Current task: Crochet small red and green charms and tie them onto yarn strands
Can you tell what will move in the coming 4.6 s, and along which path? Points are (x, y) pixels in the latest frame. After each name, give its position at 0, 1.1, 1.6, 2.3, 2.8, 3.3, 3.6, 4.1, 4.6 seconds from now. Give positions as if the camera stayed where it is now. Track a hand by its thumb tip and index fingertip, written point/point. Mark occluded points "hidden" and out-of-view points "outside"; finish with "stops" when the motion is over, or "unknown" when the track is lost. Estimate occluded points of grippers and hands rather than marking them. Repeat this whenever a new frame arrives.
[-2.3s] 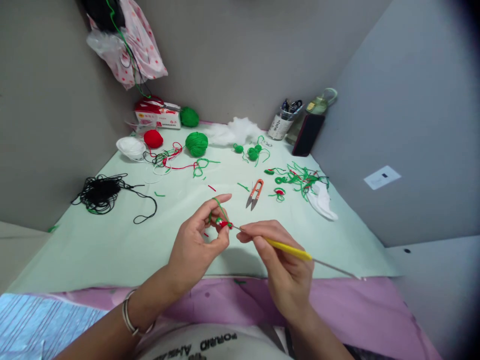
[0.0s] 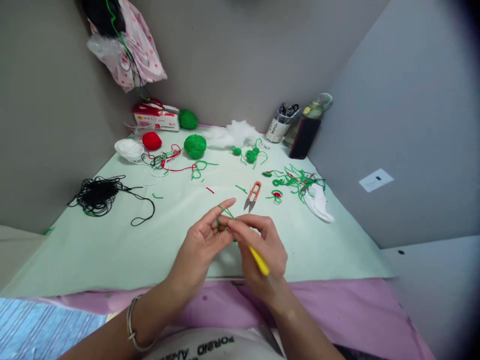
yellow-handled crochet hook: (259, 260) (258, 265) (279, 230) (281, 231) (261, 271) (283, 227) (253, 267) (281, 251) (333, 198)
red and green crocheted charm: hidden (233, 242) (229, 240) (232, 241) (235, 248) (232, 245) (229, 244) (235, 244) (221, 238)
green yarn strand: (227, 211) (230, 212) (227, 212) (228, 213) (234, 214) (231, 217) (234, 214) (233, 212) (241, 234)
left hand: (235, 225)/(232, 200) (237, 224)/(236, 201) (239, 226)/(237, 201) (241, 223)/(237, 198) (243, 229)/(239, 201) (242, 228)/(245, 208) (238, 222)/(241, 205) (245, 227)/(244, 213) (238, 229)/(238, 224)
right hand: (245, 232)/(234, 224) (245, 233)/(235, 222) (248, 227)/(237, 222) (253, 225)/(244, 222) (248, 235)/(237, 227) (255, 222)/(245, 221) (244, 236)/(233, 226) (251, 229)/(242, 219) (307, 196)/(294, 189)

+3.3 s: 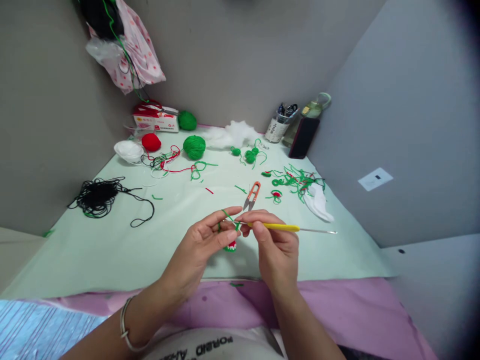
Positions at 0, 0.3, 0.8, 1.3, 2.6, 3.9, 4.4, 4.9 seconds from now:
yellow-handled crochet hook: (281, 227) (252, 267) (278, 251) (329, 198) (288, 164) (229, 169) stops
red and green crocheted charm: (231, 245) (228, 244) (233, 245) (220, 238) (276, 193) stops
green yarn strand: (229, 217) (232, 214) (231, 213) (239, 234) hidden hidden (200, 161) (190, 160)
left hand: (240, 228)/(243, 209) (236, 222)/(239, 206) (243, 227)/(242, 214) (236, 229)/(237, 224) (229, 202)/(231, 200) (205, 173)/(203, 177) (177, 153)/(177, 160) (197, 166)/(195, 162)
right hand: (253, 222)/(242, 221) (242, 236)/(230, 226) (249, 229)/(239, 219) (305, 195)/(292, 189) (283, 165)/(278, 174) (197, 182)/(194, 173) (220, 162)/(222, 168) (202, 178)/(206, 185)

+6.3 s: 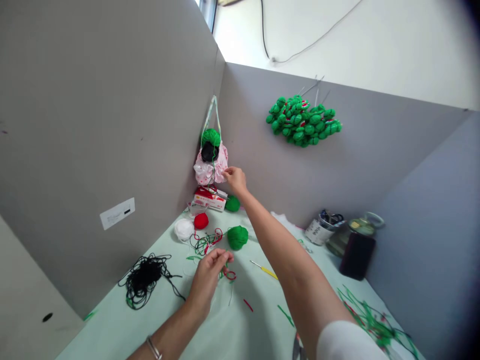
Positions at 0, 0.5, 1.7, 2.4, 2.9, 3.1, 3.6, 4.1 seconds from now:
green yarn strand: (224, 271) (231, 292) (272, 321) (275, 333) (293, 349) (284, 349) (288, 345) (282, 349)
thin metal sewing needle: hidden (239, 170) (290, 324) (294, 323) (293, 315) (293, 312) (292, 306) hidden
left hand: (231, 251)/(233, 259) (242, 262)/(245, 274) (276, 297)/(277, 296) (282, 306)/(272, 316) (298, 325)/(293, 354) (297, 325)/(298, 335) (290, 315)/(292, 330) (288, 315)/(293, 330)
right hand: (225, 173)/(224, 173) (245, 169)/(241, 169) (293, 328)/(286, 327) (303, 331)/(295, 336) (300, 335)/(298, 347) (295, 332)/(290, 341) (301, 319)/(294, 307) (291, 330)/(280, 324)

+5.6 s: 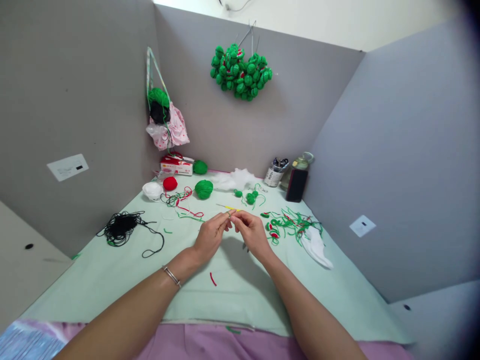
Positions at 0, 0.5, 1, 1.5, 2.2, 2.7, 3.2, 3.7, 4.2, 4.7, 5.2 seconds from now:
green yarn strand: hidden hidden (229, 214) (228, 215) (227, 210) (227, 218) (225, 220) (227, 211) (231, 217) (239, 218) (233, 215)
thin metal sewing needle: (229, 215) hidden hidden hidden hidden (229, 214) (228, 216) (236, 212) (236, 212) (238, 212) (241, 211)
left hand: (228, 220)/(237, 221) (227, 222)/(238, 218) (220, 228)/(236, 212) (220, 228)/(236, 212) (219, 227)/(236, 211) (228, 214)/(227, 215) (227, 217)/(226, 220) (219, 215)/(217, 218) (229, 222)/(227, 224) (234, 223)/(234, 226) (239, 226)/(240, 234)
right hand: (232, 218)/(229, 223) (232, 218)/(230, 223) (232, 216)/(232, 223) (232, 217)/(232, 224) (233, 215)/(232, 220) (232, 216)/(231, 220) (230, 218)/(229, 220) (238, 214)/(237, 217) (237, 213)/(238, 216) (251, 204)/(251, 206) (243, 210)/(243, 212)

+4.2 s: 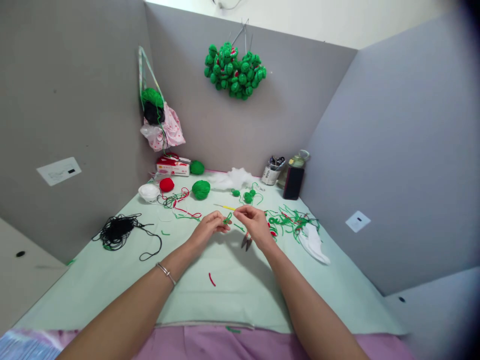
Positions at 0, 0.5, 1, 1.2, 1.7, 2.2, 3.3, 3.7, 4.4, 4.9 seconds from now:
red and green crocheted charm: (273, 232) hidden hidden hidden hidden hidden (273, 234) (270, 233) (258, 225) (228, 217)
green yarn strand: (229, 217) (236, 217) (230, 214) (238, 218) (235, 231) (235, 224) (259, 237) (259, 237) (269, 244) (251, 237)
left hand: (226, 222)/(224, 224) (232, 223)/(231, 226) (236, 226)/(238, 234) (238, 231)/(239, 240) (231, 217)/(234, 223) (235, 224)/(232, 230) (232, 224)/(231, 224) (233, 225)/(232, 225) (235, 224)/(234, 224) (225, 218)/(222, 215)
right hand: (234, 213)/(235, 216) (248, 203)/(248, 205) (240, 209)/(241, 211) (244, 206)/(244, 209) (237, 211)/(237, 214) (240, 208)/(241, 211) (278, 233)/(276, 236) (282, 228)/(278, 230) (260, 225)/(262, 227) (239, 215)/(242, 217)

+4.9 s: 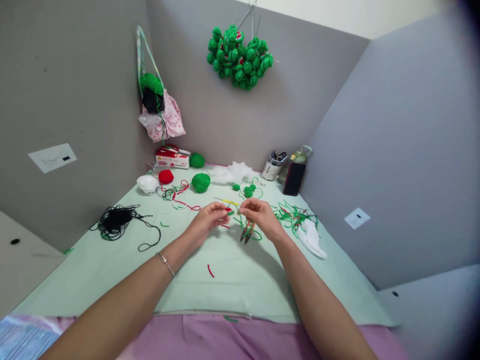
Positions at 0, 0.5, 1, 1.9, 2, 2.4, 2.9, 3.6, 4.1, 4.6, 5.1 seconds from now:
red and green crocheted charm: (228, 210) (228, 213) (229, 216) (233, 218) (234, 217) (231, 217) stops
green yarn strand: (251, 231) (243, 225) (235, 228) (236, 231) (238, 231) (240, 229) (239, 228) (240, 224) (240, 224) (241, 223) (230, 232)
left hand: (226, 211)/(223, 208) (228, 209)/(226, 208) (234, 219)/(232, 214) (233, 220)/(232, 220) (236, 223)/(233, 219) (233, 220)/(232, 214) (234, 219)/(229, 216) (232, 214)/(229, 213) (233, 216)/(232, 214) stops
right hand: (240, 209)/(243, 210) (240, 210)/(237, 208) (234, 218)/(233, 216) (237, 217)/(235, 215) (237, 216)/(235, 214) (237, 217)/(233, 214) (234, 218)/(233, 215) (244, 206)/(237, 209) (241, 210)/(241, 211) (240, 212)/(239, 213) (235, 216)/(234, 216)

